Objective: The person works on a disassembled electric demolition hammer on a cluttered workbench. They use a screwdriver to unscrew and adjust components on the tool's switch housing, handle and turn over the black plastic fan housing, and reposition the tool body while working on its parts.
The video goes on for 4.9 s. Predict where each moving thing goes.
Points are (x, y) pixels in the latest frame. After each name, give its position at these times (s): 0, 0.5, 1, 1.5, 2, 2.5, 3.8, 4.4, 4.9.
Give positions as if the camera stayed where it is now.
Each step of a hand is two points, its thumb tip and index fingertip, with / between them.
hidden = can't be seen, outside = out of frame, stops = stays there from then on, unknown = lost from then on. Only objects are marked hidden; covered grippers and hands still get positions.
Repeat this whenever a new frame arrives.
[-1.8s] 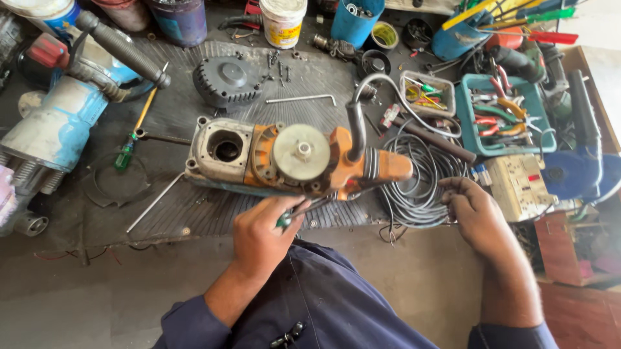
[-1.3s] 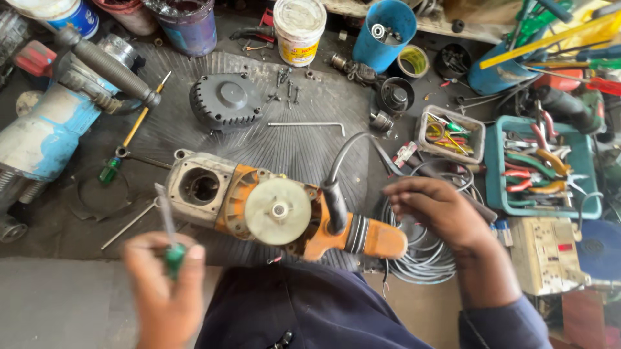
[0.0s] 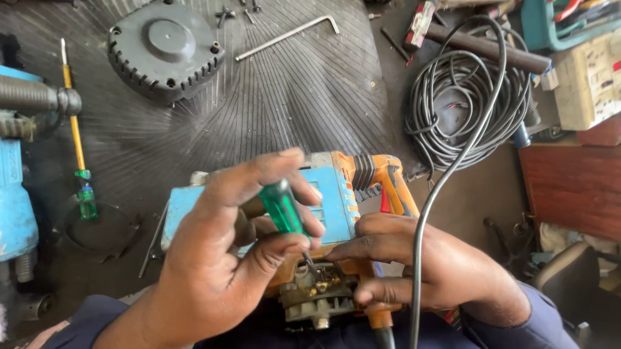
green-handled screwdriver with steel shaft: (293, 225) (285, 216) (320, 226) (330, 236) (350, 254) (342, 271) (368, 240) (345, 236) (363, 232)
left hand: (302, 249)/(288, 164) (304, 232)/(298, 144) (335, 254)/(341, 179) (342, 267)/(359, 205) (358, 282)/(386, 220) (386, 244)/(351, 301) (323, 284)/(393, 213) (347, 276)/(387, 196) (348, 264)/(385, 185)
right hand: (361, 305)/(336, 257) (334, 269)/(324, 251) (331, 295)/(332, 276) (344, 284)/(351, 268) (347, 285)/(347, 259) (350, 305)/(342, 283) (351, 286)/(333, 258) (346, 291)/(333, 274) (342, 295)/(321, 266)

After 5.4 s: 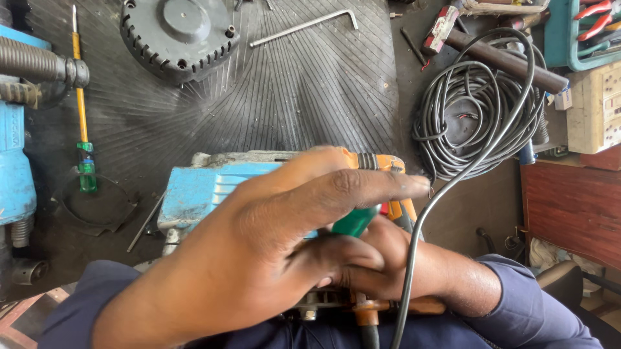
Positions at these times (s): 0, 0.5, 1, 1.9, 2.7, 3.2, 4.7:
green-handled screwdriver with steel shaft: (351, 225) (334, 237) (332, 233) (295, 243) (309, 292) (298, 270) (215, 213)
left hand: (367, 262)/(404, 183) (376, 269)/(380, 182) (361, 276)/(397, 172) (346, 262)/(318, 170) (295, 294)/(291, 284) (308, 278)/(299, 251) (243, 239)/(236, 176)
right hand: (335, 280)/(323, 262) (338, 292)/(325, 247) (326, 296)/(310, 259) (333, 294)/(324, 269) (330, 274)/(325, 258) (328, 262)/(324, 248) (326, 277)/(318, 265)

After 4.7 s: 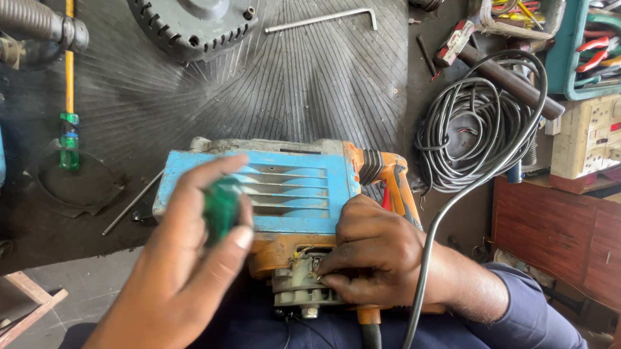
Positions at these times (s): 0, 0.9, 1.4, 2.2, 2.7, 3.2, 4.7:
orange and blue demolition hammer: (299, 219) (301, 212) (300, 215) (305, 213) (337, 235) (326, 178) (326, 178)
green-handled screwdriver with steel shaft: (223, 208) (340, 241) (382, 280) (429, 251) (369, 204) (112, 274) outside
left hand: (252, 239)/(248, 170) (353, 287)/(372, 251) (440, 310)/(461, 241) (489, 224)/(465, 230) (302, 69)/(407, 164) outside/(75, 256) outside/(288, 344)
right hand: (331, 283)/(324, 270) (343, 291)/(343, 270) (350, 290)/(342, 265) (376, 282)/(359, 230) (518, 329)/(451, 258) (498, 323)/(498, 309) (343, 274)/(329, 265)

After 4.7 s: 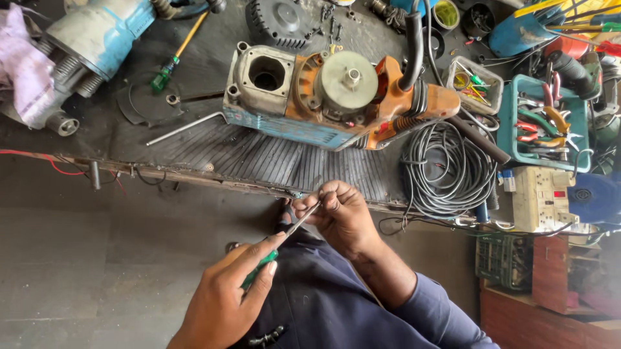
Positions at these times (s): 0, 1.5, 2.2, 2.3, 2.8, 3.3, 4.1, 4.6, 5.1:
orange and blue demolition hammer: (335, 102) (335, 102) (335, 102) (335, 102) (335, 102) (335, 102) (335, 75) (324, 100) (339, 95)
green-handled screwdriver with steel shaft: (272, 252) (312, 184) (317, 185) (312, 186) (307, 188) (308, 198) (138, 93) (150, 96) (181, 121)
left hand: (272, 266)/(278, 233) (324, 195)/(315, 172) (292, 195)/(327, 203) (302, 203)/(324, 208) (297, 186)/(322, 198) (303, 195)/(324, 194) (131, 118)/(130, 104) (139, 114)/(131, 96) (167, 134)/(159, 117)
right hand: (334, 198)/(324, 197) (330, 153)/(320, 155) (327, 155)/(313, 155) (330, 157)/(313, 154) (326, 155)/(313, 152) (324, 158)/(310, 156) (376, 96)/(417, 70) (386, 125)/(397, 124) (402, 100)/(403, 102)

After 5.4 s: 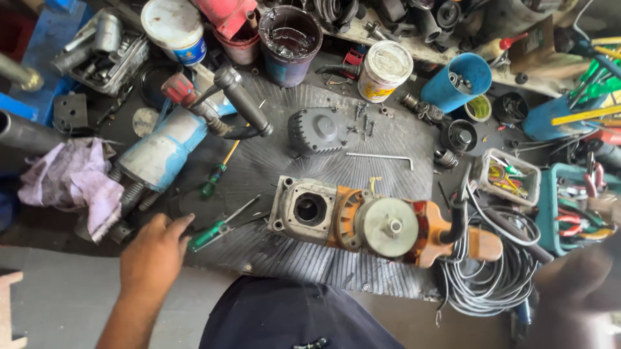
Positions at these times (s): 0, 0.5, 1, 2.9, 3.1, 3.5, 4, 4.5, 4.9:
black plastic fan housing: (318, 131) (318, 131) (347, 96) (386, 328) (343, 318) (336, 329) outside outside outside
thin black plastic ring: (202, 204) (202, 204) (217, 291) hidden hidden hidden (314, 280) outside outside
left hand: (186, 241)/(189, 220) (162, 278)/(166, 259) (177, 340)/(172, 322) (342, 313)/(355, 295) (342, 337)/(356, 320) outside/(341, 331) outside/(341, 348) outside outside
right hand: (574, 261)/(582, 229) (341, 162)/(311, 98) (357, 131)/(340, 57) outside/(421, 316) (394, 338)/(376, 312) (377, 331)/(363, 316) outside/(415, 331) outside/(426, 321) outside/(407, 335)

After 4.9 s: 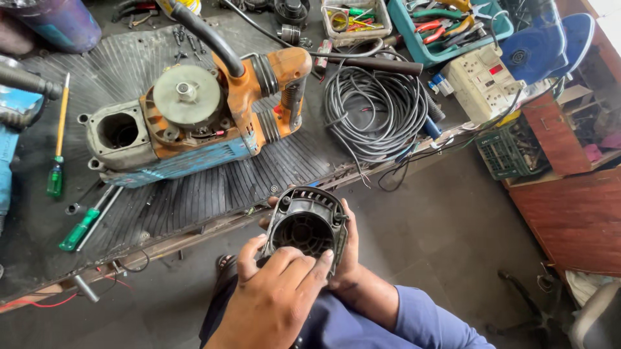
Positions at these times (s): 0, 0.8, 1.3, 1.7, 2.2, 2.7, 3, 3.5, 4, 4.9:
black plastic fan housing: (307, 231) (300, 248) (317, 243) (315, 251) (318, 249) (301, 256) (318, 236) (322, 233) (312, 237) (310, 240)
thin black plastic ring: (303, 238) (299, 251) (314, 251) (310, 258) (312, 255) (300, 264) (314, 243) (319, 236) (309, 243) (306, 245)
left hand: (313, 285)/(325, 256) (311, 290)/(314, 282) (297, 293)/(281, 265) (304, 286)/(267, 234) (298, 287)/(263, 232) (283, 270)/(269, 239) (241, 260)/(179, 183) (324, 300)/(331, 270) (316, 284)/(327, 235) (316, 276)/(324, 232)
right hand: (346, 197)/(287, 193) (336, 206)/(275, 214) (356, 208)/(289, 208) (357, 216)/(292, 209) (354, 214)/(291, 213) (345, 220)/(291, 212) (349, 202)/(289, 204) (363, 199)/(295, 202) (357, 210)/(284, 216) (352, 213)/(298, 201)

